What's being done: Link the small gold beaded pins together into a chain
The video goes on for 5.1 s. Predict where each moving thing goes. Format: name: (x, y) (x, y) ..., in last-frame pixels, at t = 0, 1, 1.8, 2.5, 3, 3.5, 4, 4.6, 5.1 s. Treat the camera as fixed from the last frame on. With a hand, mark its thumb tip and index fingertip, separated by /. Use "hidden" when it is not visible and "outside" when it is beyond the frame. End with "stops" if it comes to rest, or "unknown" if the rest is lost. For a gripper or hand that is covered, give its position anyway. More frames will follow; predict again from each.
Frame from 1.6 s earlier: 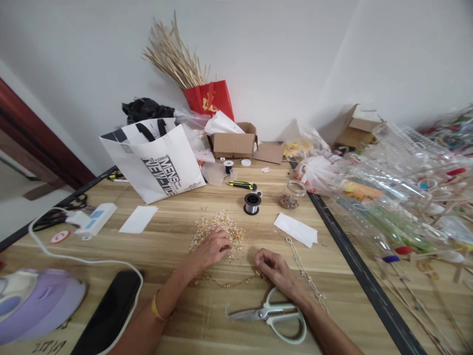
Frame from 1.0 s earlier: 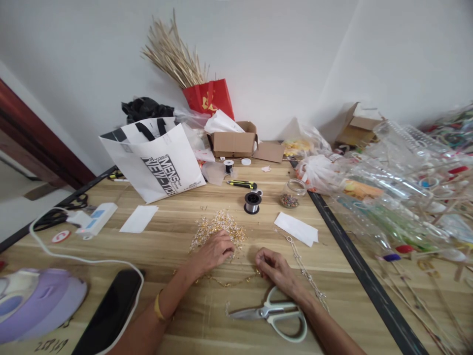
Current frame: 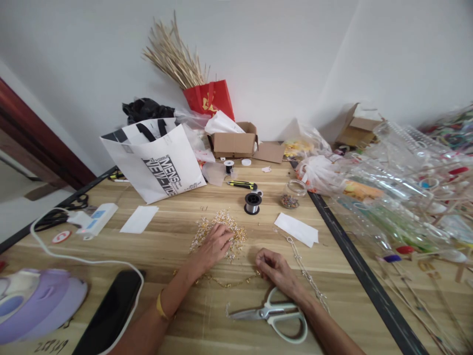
left hand: (231, 242)/(237, 241) (235, 243)/(239, 244) (232, 242)/(237, 244) (236, 242)/(236, 246) (237, 241)/(237, 245) (239, 238)/(238, 242) (241, 239)/(239, 243) (242, 238)/(238, 244) (240, 243)/(241, 246)

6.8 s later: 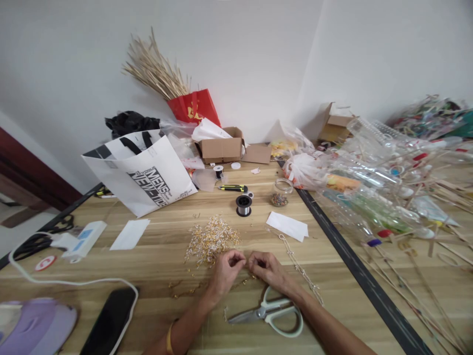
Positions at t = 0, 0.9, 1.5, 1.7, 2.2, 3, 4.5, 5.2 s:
gold beaded chain: (234, 286) (239, 283) (240, 282) (241, 283) (241, 283) (240, 282) (224, 290) (224, 290)
left hand: (244, 261)/(246, 263) (245, 264)/(248, 265) (244, 262)/(249, 267) (246, 262)/(248, 268) (245, 264)/(247, 269) (246, 263)/(249, 267) (228, 242)/(231, 245) (231, 239)/(231, 246)
right hand: (252, 269)/(251, 272) (248, 266)/(252, 272) (246, 265)/(252, 272) (245, 266)/(253, 274) (245, 267)/(252, 274) (246, 268)/(250, 272) (246, 264)/(251, 270) (239, 266)/(243, 272)

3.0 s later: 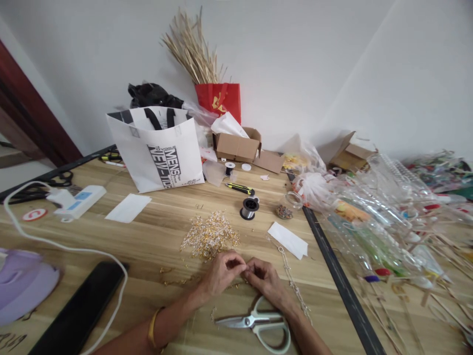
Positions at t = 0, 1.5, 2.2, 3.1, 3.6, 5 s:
gold beaded chain: (235, 285) (217, 288) stops
small gold beaded pin: hidden hidden hidden (230, 231) (235, 248) (235, 252)
left hand: (245, 267)/(247, 272) (229, 241)/(230, 245) (231, 238)/(230, 246) (229, 232)/(230, 237) (235, 249)/(235, 248) (234, 253)/(236, 252)
right hand: (244, 272)/(246, 277) (244, 268)/(247, 275) (237, 268)/(240, 275) (238, 258)/(240, 264) stops

